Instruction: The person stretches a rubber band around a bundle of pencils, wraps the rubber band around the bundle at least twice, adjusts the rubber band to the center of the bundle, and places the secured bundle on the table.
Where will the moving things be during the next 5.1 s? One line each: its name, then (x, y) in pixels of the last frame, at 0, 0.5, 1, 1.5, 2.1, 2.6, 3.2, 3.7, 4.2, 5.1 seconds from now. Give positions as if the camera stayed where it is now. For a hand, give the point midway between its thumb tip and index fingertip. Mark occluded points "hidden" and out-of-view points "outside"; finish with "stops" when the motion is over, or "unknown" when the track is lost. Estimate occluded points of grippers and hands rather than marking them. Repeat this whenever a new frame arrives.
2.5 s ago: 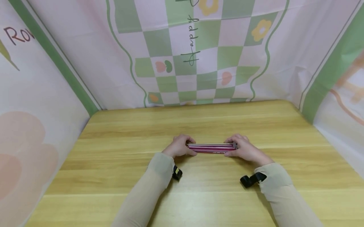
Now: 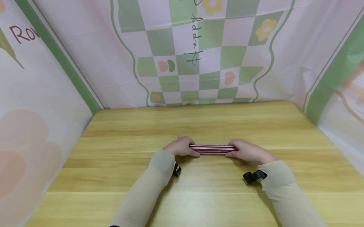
bundle of red pencils: (213, 149) (215, 141) (214, 137) (212, 138) stops
tan rubber band: hidden hidden hidden hidden hidden hidden (172, 160) (174, 157) (171, 141) (183, 139)
left hand: (205, 154) (209, 144) (211, 137) (211, 137) (210, 138) (207, 138) (186, 144) (175, 155) (181, 132) (196, 137)
right hand: (234, 153) (234, 143) (232, 132) (229, 132) (227, 139) stops

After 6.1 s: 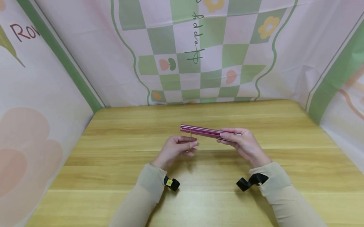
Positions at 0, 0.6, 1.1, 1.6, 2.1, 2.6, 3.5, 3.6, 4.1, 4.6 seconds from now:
bundle of red pencils: (210, 132) (208, 131) (208, 132) (209, 137) (210, 147) (203, 142) (205, 133) (205, 133) (205, 136) (209, 136)
tan rubber band: (191, 139) (189, 132) (191, 134) (191, 139) (195, 149) (189, 143) (189, 134) (190, 135) (189, 138) (192, 136)
left hand: (204, 142) (203, 138) (203, 134) (202, 140) (207, 150) (206, 143) (205, 149) (205, 149) (199, 147) (198, 140)
right hand: (229, 133) (225, 132) (224, 132) (225, 136) (228, 143) (221, 140) (220, 134) (219, 135) (217, 138) (222, 136)

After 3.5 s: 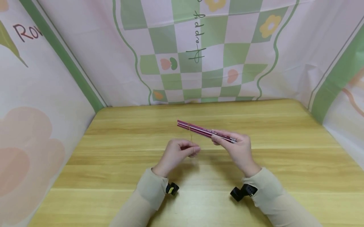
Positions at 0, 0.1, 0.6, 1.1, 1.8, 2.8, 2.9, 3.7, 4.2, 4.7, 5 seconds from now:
bundle of red pencils: (206, 132) (207, 132) (206, 135) (210, 136) (213, 141) (210, 141) (210, 141) (207, 144) stops
tan rubber band: (191, 134) (191, 134) (191, 138) (193, 135) (196, 142) (196, 141) (196, 141) (195, 144) stops
left hand: (207, 148) (206, 149) (200, 146) (199, 139) (204, 141) (201, 141) (202, 142) (206, 145) stops
right hand: (221, 134) (221, 135) (219, 137) (224, 135) (231, 138) (230, 138) (230, 138) (225, 141) stops

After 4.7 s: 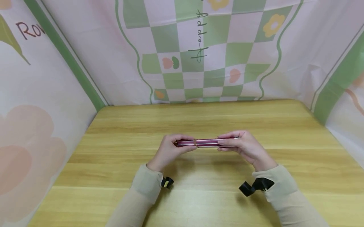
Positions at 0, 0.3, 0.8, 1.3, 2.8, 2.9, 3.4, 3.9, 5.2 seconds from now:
bundle of red pencils: (208, 143) (207, 143) (207, 146) (206, 147) (203, 148) (203, 148) (204, 146) (203, 147) (202, 149)
tan rubber band: (195, 143) (195, 143) (195, 146) (194, 147) (195, 149) (194, 149) (196, 146) (197, 147) (200, 149)
left hand: (204, 145) (205, 145) (207, 147) (205, 149) (207, 149) (205, 149) (205, 148) (207, 148) (213, 151)
right hand: (226, 141) (225, 141) (222, 144) (219, 144) (214, 147) (214, 147) (216, 145) (215, 146) (211, 149)

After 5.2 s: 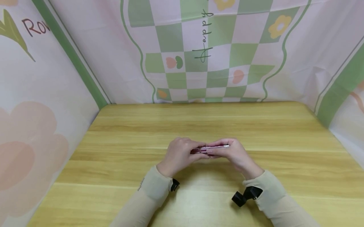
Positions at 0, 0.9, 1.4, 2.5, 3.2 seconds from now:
bundle of red pencils: (205, 149) (203, 138) (205, 137) (204, 142) (204, 144)
tan rubber band: (203, 149) (205, 138) (206, 137) (206, 142) (205, 144)
left hand: (215, 152) (194, 139) (192, 137) (191, 142) (191, 143)
right hand: (214, 149) (228, 139) (229, 138) (229, 141) (229, 144)

